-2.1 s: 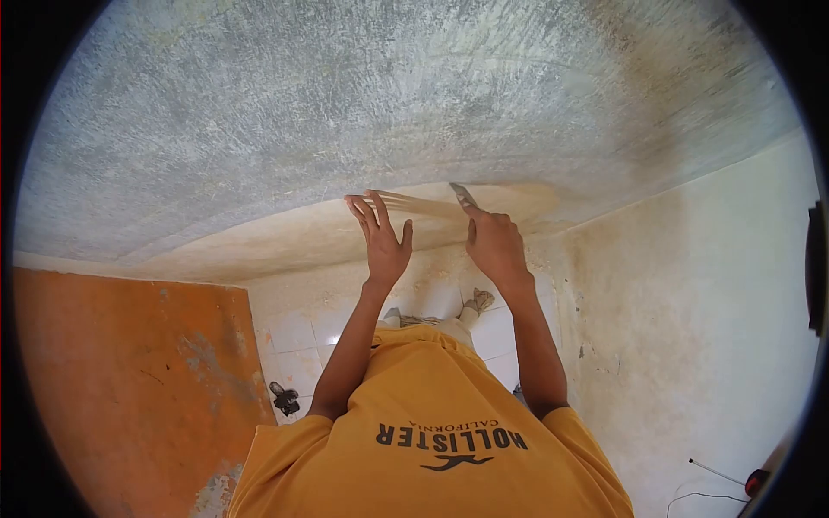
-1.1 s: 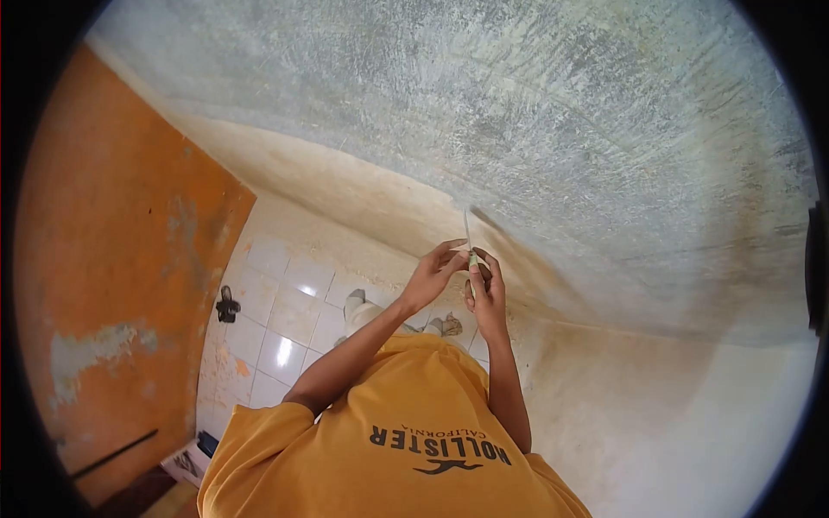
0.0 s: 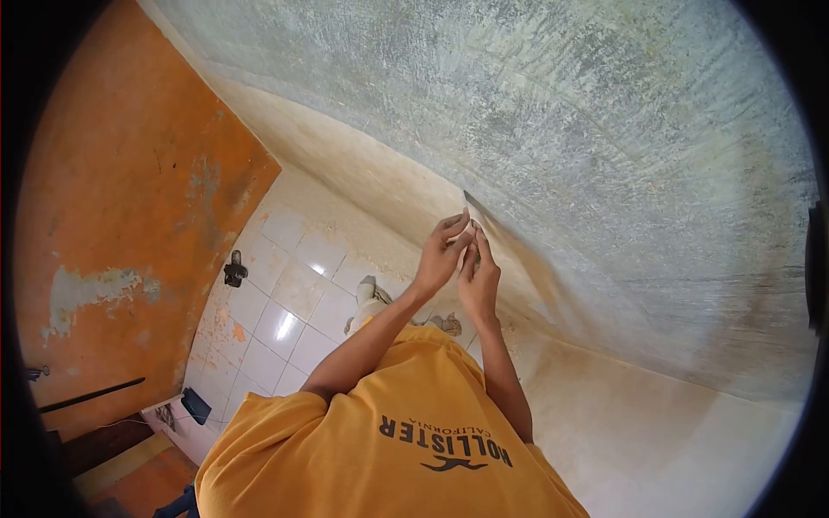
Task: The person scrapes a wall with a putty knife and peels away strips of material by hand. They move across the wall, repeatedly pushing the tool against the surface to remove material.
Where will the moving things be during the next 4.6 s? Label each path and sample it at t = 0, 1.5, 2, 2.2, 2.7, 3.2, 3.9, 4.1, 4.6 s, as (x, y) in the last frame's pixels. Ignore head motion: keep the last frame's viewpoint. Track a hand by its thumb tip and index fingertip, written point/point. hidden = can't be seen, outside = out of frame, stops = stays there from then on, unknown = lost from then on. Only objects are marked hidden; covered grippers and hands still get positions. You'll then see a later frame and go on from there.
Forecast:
left hand: (471, 234)/(472, 222) (443, 213)/(437, 185) (411, 188)/(406, 152) (406, 185)/(404, 149) (399, 188)/(390, 152) (395, 186)/(382, 153) (390, 181)/(376, 151) stops
right hand: (472, 251)/(477, 227) (477, 252)/(482, 236) (465, 241)/(470, 229) (467, 242)/(473, 227) (467, 244)/(472, 232) (463, 238)/(468, 227) stops

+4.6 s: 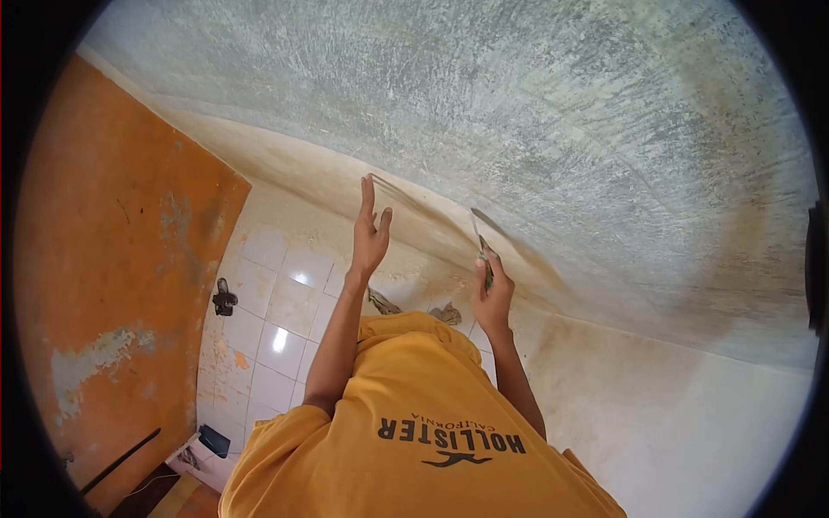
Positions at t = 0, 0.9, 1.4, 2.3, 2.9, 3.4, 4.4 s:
metal putty knife: (482, 247) (477, 249) (465, 243) (443, 227) (467, 250) (456, 239) (439, 222)
right hand: (477, 260)/(479, 244) (474, 259)/(477, 244) (465, 258)/(469, 247) (448, 247)/(451, 236) (464, 262)/(464, 253) (455, 248)/(449, 254) (433, 229)/(425, 232)

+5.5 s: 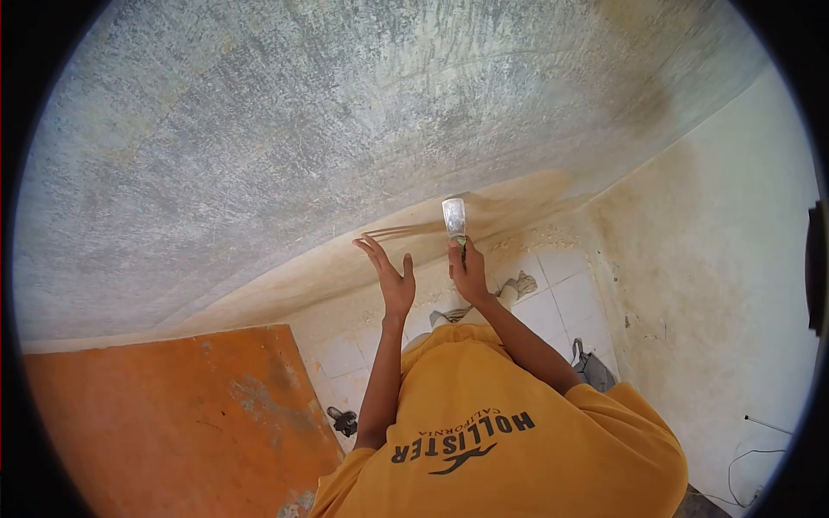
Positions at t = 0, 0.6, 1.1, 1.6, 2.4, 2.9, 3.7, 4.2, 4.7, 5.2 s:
metal putty knife: (457, 234) (472, 220) (472, 216) (471, 216) (458, 218) (462, 220) (470, 220) (460, 221) (453, 226) (461, 219)
right hand: (451, 244)/(452, 250) (480, 232)/(470, 212) (480, 228)/(471, 213) (479, 226)/(470, 215) (469, 229)/(459, 215) (463, 229)/(455, 214) (476, 229)/(466, 212) (470, 230)/(460, 214) stops

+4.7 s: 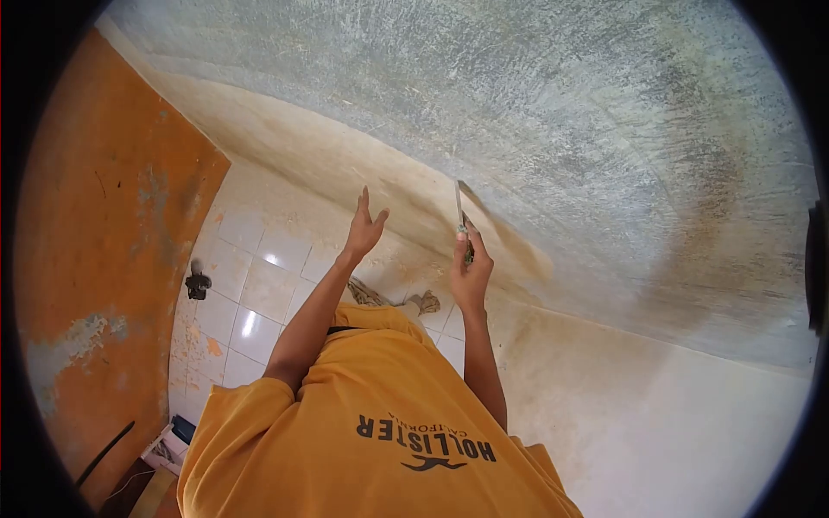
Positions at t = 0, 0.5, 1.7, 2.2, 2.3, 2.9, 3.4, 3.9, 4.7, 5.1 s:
metal putty knife: (461, 224) (474, 226) (501, 256) (483, 231) (467, 222) (487, 239) (490, 242) (475, 242) (466, 219) (463, 215)
left hand: (385, 210)/(364, 184) (390, 206)/(369, 181) (396, 216)/(375, 197) (413, 229)/(392, 207) (412, 227)/(390, 207) (420, 224)/(400, 204) (423, 210)/(403, 191) (400, 157)/(370, 108) (380, 141)/(346, 107) (385, 143)/(349, 106)
right hand: (464, 236)/(467, 223) (468, 236)/(471, 220) (496, 264)/(499, 252) (486, 244)/(484, 228) (469, 236)/(467, 220) (488, 250)/(488, 235) (491, 255)/(490, 238) (474, 250)/(479, 237) (466, 215)/(468, 209) (466, 217)/(464, 212)

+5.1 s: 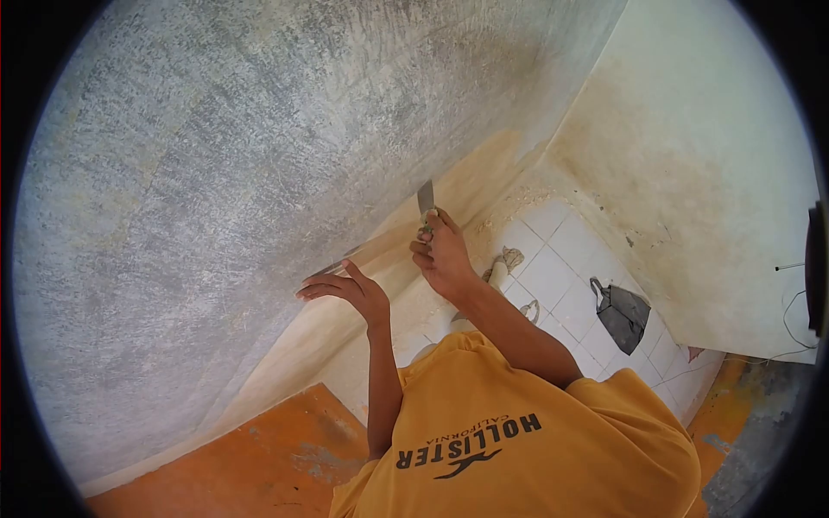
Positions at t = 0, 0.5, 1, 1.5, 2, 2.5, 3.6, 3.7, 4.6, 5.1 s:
metal putty knife: (427, 214) (433, 211) (435, 211) stops
left hand: (345, 262)/(305, 282) (347, 261)/(306, 285) (347, 260)/(304, 284) (350, 263)/(306, 283) (353, 258)/(306, 281) (376, 256)/(326, 269) (386, 255)/(336, 262) (385, 258)/(335, 264) (394, 255)/(337, 263) (392, 255)/(336, 264)
right hand: (430, 212)/(425, 212) (436, 209)/(432, 207) (436, 211)/(437, 216) (438, 208)/(441, 213) (442, 207)/(444, 214) (440, 212)/(442, 215) (445, 209)/(447, 215) (448, 211)/(445, 212) (441, 213)/(440, 216) (440, 204)/(443, 212)

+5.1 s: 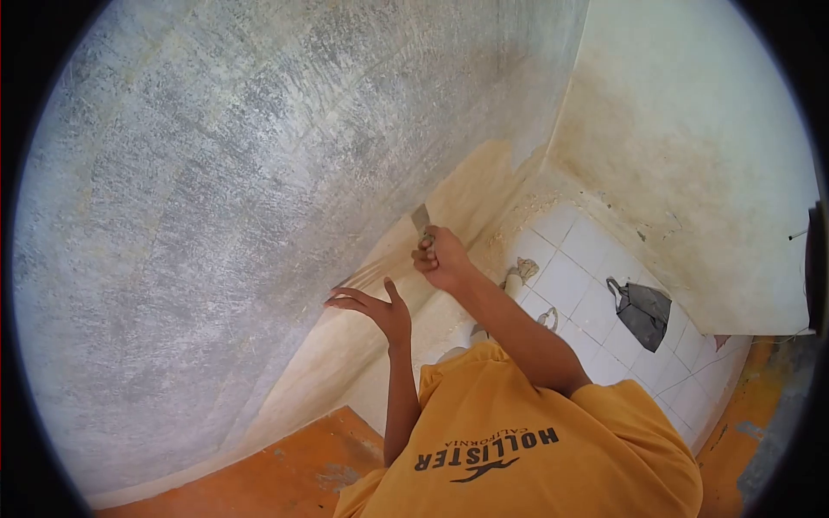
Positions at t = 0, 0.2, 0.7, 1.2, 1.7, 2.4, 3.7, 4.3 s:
metal putty knife: (425, 231) (418, 236) (411, 237) (416, 237) (424, 235) (414, 232) (472, 182) (486, 166)
left hand: (385, 278)/(333, 290) (387, 279)/(334, 289) (387, 280)/(335, 288) (389, 280)/(337, 285) (392, 280)/(340, 285) (392, 278)/(340, 284) (406, 265)/(354, 275) (437, 216)/(385, 225)
right hand: (424, 225)/(427, 232) (420, 232)/(423, 240) (414, 231)/(416, 239) (420, 235)/(423, 244) (424, 230)/(427, 237) (418, 224)/(419, 240) (470, 180)/(470, 186) (484, 165)/(483, 172)

